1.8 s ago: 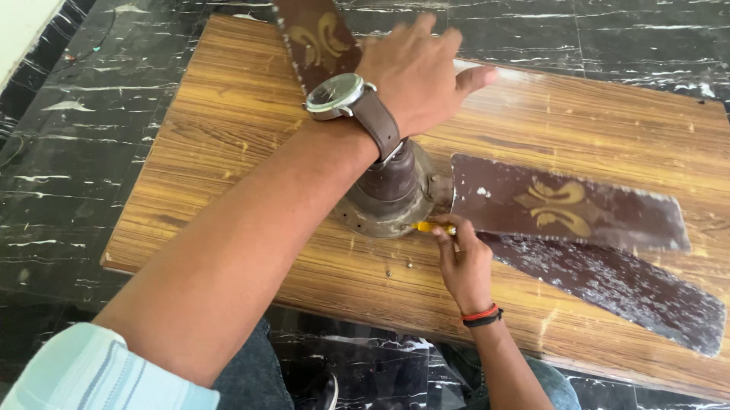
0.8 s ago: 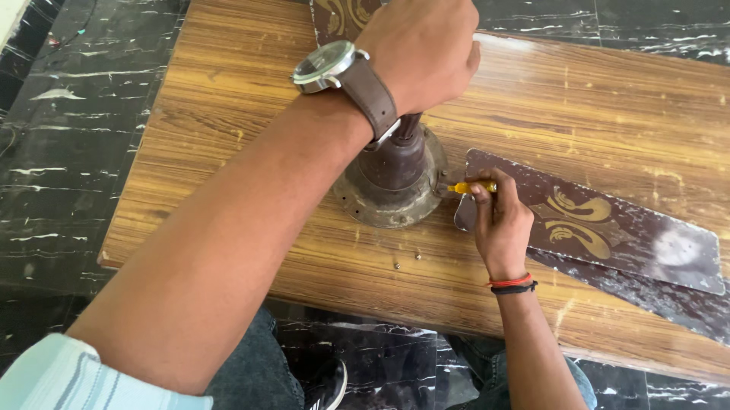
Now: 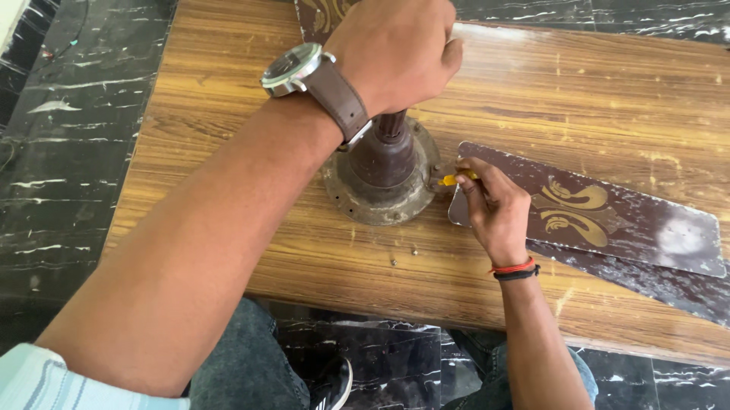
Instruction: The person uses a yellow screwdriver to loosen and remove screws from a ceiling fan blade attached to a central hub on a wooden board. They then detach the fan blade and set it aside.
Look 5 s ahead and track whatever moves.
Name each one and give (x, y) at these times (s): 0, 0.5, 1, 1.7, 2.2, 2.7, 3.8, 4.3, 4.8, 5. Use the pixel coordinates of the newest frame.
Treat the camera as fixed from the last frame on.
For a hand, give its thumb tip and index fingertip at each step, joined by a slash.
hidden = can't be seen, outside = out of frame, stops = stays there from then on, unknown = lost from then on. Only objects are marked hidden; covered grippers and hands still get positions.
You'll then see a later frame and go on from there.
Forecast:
yellow screwdriver: (455, 178) (454, 178) (451, 169) (443, 177) (442, 180) (440, 176) hidden (447, 180) (433, 185) (444, 182)
right hand: (459, 175)/(462, 158) (459, 166)/(459, 162) (456, 155)/(445, 165) (442, 172)/(440, 150) (442, 178)/(440, 158) (444, 171)/(445, 154) (430, 160)/(419, 169) (440, 175)/(454, 154) (437, 177)/(430, 158) (452, 166)/(443, 146)

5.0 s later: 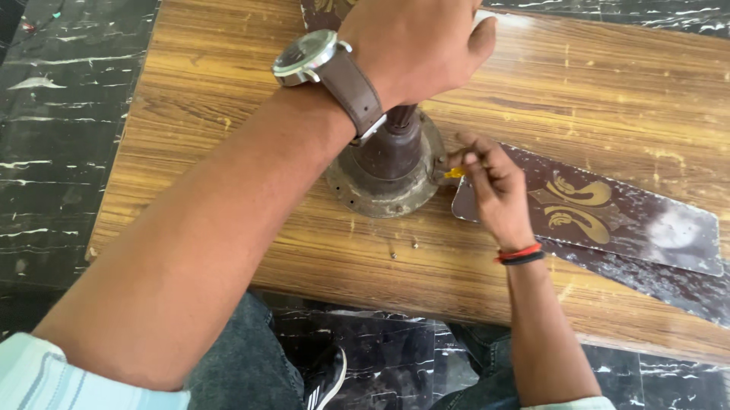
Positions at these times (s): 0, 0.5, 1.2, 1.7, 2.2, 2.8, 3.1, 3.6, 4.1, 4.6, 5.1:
left hand: (489, 30)/(454, 28) (492, 30)/(456, 38) (493, 26)/(455, 34) (492, 24)/(452, 34) (497, 32)/(453, 39) (497, 36)/(448, 49) (498, 38)/(457, 37) (495, 31)/(454, 32) (496, 34)/(452, 33) (497, 27)/(453, 36) (498, 30)/(452, 39)
right hand: (465, 155)/(456, 134) (447, 133)/(441, 171) (456, 166)/(480, 159) (450, 171)/(458, 147) (460, 161)/(463, 138) (454, 168)/(460, 141) (453, 168)/(453, 145) (463, 162)/(469, 138) (472, 159)/(473, 140) (474, 156)/(470, 141) (480, 153)/(474, 136)

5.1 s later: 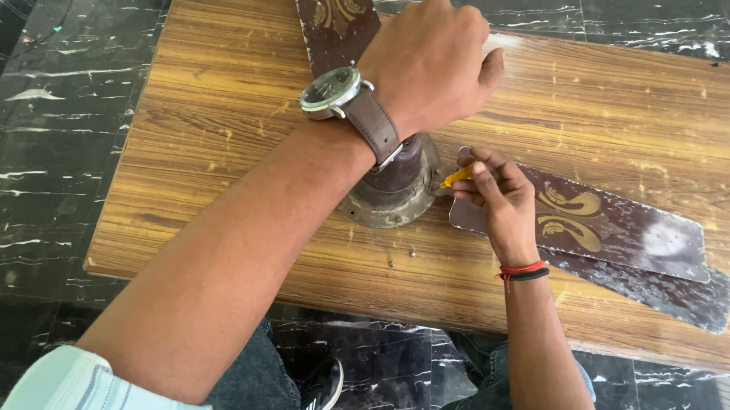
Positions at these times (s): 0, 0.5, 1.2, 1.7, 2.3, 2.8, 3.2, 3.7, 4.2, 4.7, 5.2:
yellow screwdriver: (459, 175) (460, 175) (459, 177) (459, 176) (459, 173) (454, 174) (453, 175) (455, 176) (452, 177) (459, 188) (447, 197)
right hand: (479, 168)/(473, 152) (482, 167)/(472, 154) (481, 166)/(470, 162) (476, 168)/(466, 158) (473, 168)/(472, 150) (465, 177)/(463, 147) (466, 177)/(461, 156) (467, 176)/(465, 157) (457, 179)/(464, 155) (444, 183)/(447, 174) (443, 200)/(437, 181)

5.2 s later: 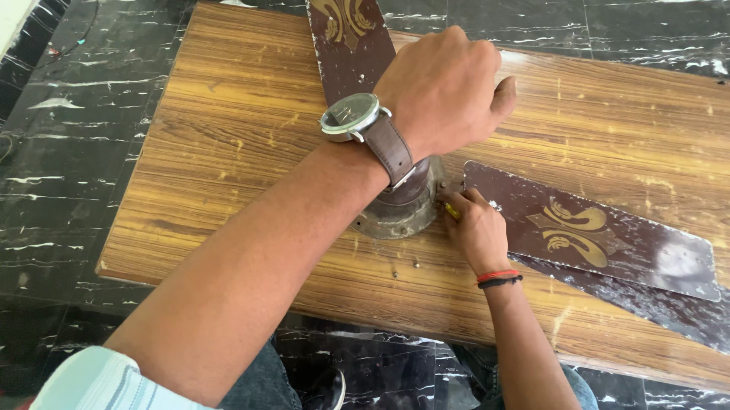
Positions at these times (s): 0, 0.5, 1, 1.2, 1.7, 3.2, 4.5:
yellow screwdriver: (453, 211) (451, 211) (453, 205) (480, 196) (481, 227) (447, 235) (481, 201)
brown ceiling fan: (395, 195) (397, 195) (396, 196) (396, 196) (397, 198) (392, 201) (374, 188)
small metal screw: hidden hidden hidden (460, 184) (470, 180) (425, 235) (409, 280)
left hand: (512, 80)/(462, 97) (511, 84)/(462, 101) (512, 84)/(464, 104) (518, 84)/(468, 101) (512, 85)/(465, 103) (518, 86)/(472, 105) (533, 102)/(491, 127)
right hand: (448, 214)/(443, 195) (445, 212)/(441, 197) (445, 204)/(448, 195) (460, 188)/(457, 183) (482, 185)/(470, 170) (423, 237)/(420, 223) (497, 192)/(495, 175)

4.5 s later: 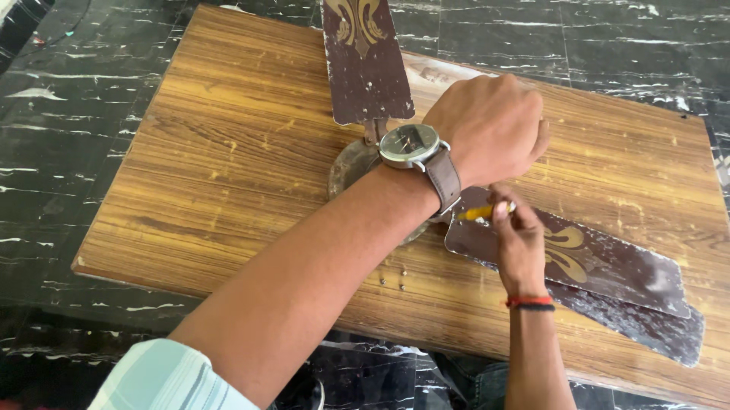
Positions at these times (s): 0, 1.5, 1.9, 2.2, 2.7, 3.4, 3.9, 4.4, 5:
yellow screwdriver: (479, 212) (461, 199) (462, 195) (462, 195) (461, 194) (460, 197) (461, 194) stops
brown ceiling fan: (382, 194) (411, 211) stops
left hand: (536, 122)/(497, 142) (533, 119)/(487, 142) (544, 124)/(498, 127) (543, 124)/(498, 125) (538, 118)/(494, 125) (538, 119)/(489, 137) (541, 118)/(493, 127) stops
right hand: (495, 204)/(492, 188) (464, 199)/(477, 179) (463, 197)/(475, 175) (466, 199)/(478, 178) (467, 200)/(480, 176) (467, 201)/(473, 182) (473, 200)/(475, 181) (482, 197)/(473, 184) (479, 199)/(479, 182)

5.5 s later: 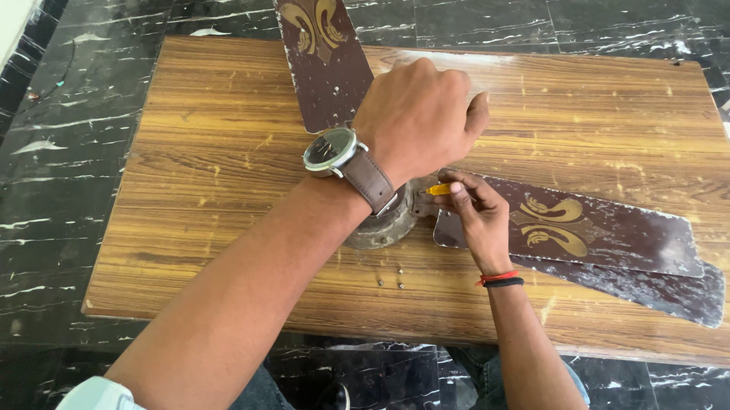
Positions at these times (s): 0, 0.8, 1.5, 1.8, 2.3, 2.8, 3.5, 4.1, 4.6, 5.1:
yellow screwdriver: (440, 189) (440, 190) (440, 187) (445, 188) (449, 184) (441, 206) (455, 216) (468, 224) (436, 281) (434, 281)
brown ceiling fan: (378, 210) (379, 209) (379, 210) (379, 210) (379, 210) (383, 210) (388, 209) (363, 215) (364, 228) (363, 229)
small metal screw: hidden hidden hidden hidden hidden hidden hidden (448, 214) (421, 276) (419, 275)
left hand: (484, 100)/(439, 121) (488, 98)/(442, 118) (488, 101)/(442, 122) (486, 99)/(442, 115) (482, 98)/(438, 115) (487, 101)/(443, 117) (492, 109)/(447, 123) (478, 104)/(443, 132) (463, 101)/(430, 129) (454, 94)/(424, 123)
right hand: (456, 185)/(447, 170) (451, 186)/(446, 173) (456, 184)/(446, 171) (462, 182)/(464, 178) (464, 184)/(467, 168) (426, 198)/(432, 188) (422, 197)/(427, 192) (448, 219)/(444, 209) (422, 278)/(426, 270) (421, 282)/(421, 267)

